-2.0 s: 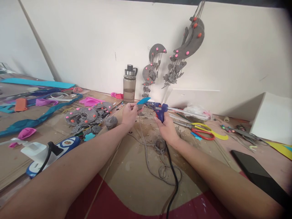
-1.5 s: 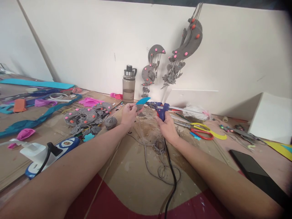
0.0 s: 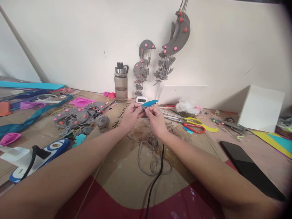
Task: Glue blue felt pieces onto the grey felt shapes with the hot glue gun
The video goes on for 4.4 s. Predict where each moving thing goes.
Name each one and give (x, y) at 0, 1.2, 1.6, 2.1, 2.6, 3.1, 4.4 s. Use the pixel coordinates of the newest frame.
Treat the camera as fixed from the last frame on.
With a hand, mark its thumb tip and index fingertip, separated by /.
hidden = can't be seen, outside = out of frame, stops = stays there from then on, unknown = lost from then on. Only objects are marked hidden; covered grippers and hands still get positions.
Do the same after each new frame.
left hand: (143, 107)/(142, 108) (142, 106)/(139, 108) (142, 106)/(139, 109) (142, 107)/(138, 110) (141, 108)/(137, 110) (140, 110)/(136, 111) (145, 113)/(141, 112)
right hand: (146, 110)/(146, 112) (152, 107)/(151, 109) (151, 107)/(150, 110) (151, 107)/(151, 110) (150, 108)/(150, 111) (149, 109)/(149, 112) (152, 111)/(152, 113)

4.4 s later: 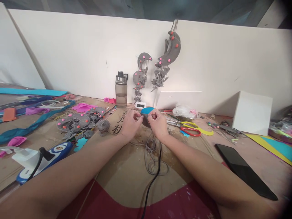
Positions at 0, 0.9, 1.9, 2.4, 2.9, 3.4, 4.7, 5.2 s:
blue crescent partly wrapped in grey yarn: (146, 113) (141, 112) (143, 111) (142, 110) (142, 110) (131, 108) stops
left hand: (143, 117)/(140, 117) (142, 115)/(140, 117) (143, 113)/(142, 113) (142, 111)/(140, 112) (142, 112)/(141, 114) (131, 108)/(128, 109) (131, 107)/(129, 109) (131, 109)/(129, 111)
right hand: (149, 115)/(150, 117) (147, 116)/(149, 113) (148, 115)/(149, 113) (149, 115)/(150, 114) (150, 113)/(150, 115) (143, 116)/(143, 120) (154, 120)/(156, 120) (145, 117)/(148, 115)

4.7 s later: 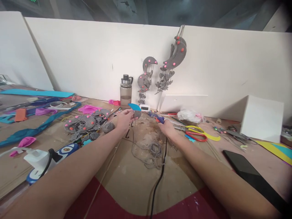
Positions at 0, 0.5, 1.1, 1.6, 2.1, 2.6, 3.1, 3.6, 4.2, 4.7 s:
blue hot glue gun: (158, 118) (156, 115) (153, 116) (152, 117) (152, 117) (152, 117) (152, 117) (153, 116) stops
right hand: (158, 123)/(160, 123) (150, 121)/(153, 118) (149, 123)/(150, 119) (149, 124)/(150, 118) (149, 124)/(150, 115) (150, 124)/(150, 117) (150, 124)/(150, 117) (150, 123)/(152, 114) (151, 123)/(152, 116) (152, 122)/(154, 114)

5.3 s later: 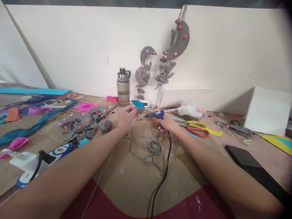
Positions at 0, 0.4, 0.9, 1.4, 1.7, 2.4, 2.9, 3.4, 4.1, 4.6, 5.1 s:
blue crescent partly wrapped in grey yarn: (139, 106) (140, 105) (145, 108) (146, 110) (146, 110) (147, 111) (145, 113) (146, 115) stops
left hand: (139, 108)/(137, 110) (139, 107)/(140, 108) (144, 110)/(144, 111) (146, 111)/(144, 113) (147, 112)/(144, 113) (147, 113)/(145, 114) (144, 114)/(143, 115) (144, 116)/(144, 116) stops
right hand: (155, 121)/(157, 121) (152, 116)/(155, 116) (150, 113)/(151, 115) (154, 112)/(154, 114) (154, 113)/(154, 115) (155, 113)/(154, 115) (152, 115)/(152, 117) (152, 117)/(152, 118) stops

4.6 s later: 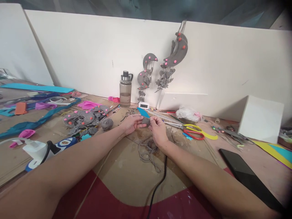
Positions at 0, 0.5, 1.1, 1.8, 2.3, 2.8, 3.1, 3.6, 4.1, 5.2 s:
blue crescent partly wrapped in grey yarn: (144, 115) (145, 116) (145, 115) (145, 115) (145, 115) (147, 114) (150, 114) (150, 115) (149, 115) (133, 106)
left hand: (144, 118)/(143, 117) (145, 117)/(143, 118) (145, 118)/(146, 119) (146, 116)/(146, 119) (150, 124)/(146, 118) (148, 122)/(144, 118) (147, 121)/(145, 118) (147, 117)/(145, 118) (144, 116)/(142, 117) (131, 107)/(129, 109)
right hand: (151, 118)/(151, 119) (151, 118)/(151, 120) (151, 118)/(152, 120) (150, 118)/(151, 120) (150, 118)/(150, 120) (148, 119)/(147, 119) (148, 119)/(146, 120) (148, 119)/(146, 120) (147, 119)/(145, 120) (153, 122)/(163, 125)

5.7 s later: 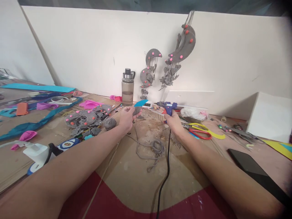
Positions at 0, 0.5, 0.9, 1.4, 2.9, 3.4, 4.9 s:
blue hot glue gun: (168, 108) (156, 111) (155, 113) (155, 113) (159, 111) (158, 112) (166, 111)
right hand: (164, 114)/(165, 112) (152, 118)/(153, 111) (151, 120)/(151, 112) (151, 120)/(152, 112) (154, 118)/(155, 111) (154, 118)/(154, 110) (162, 114)/(163, 115)

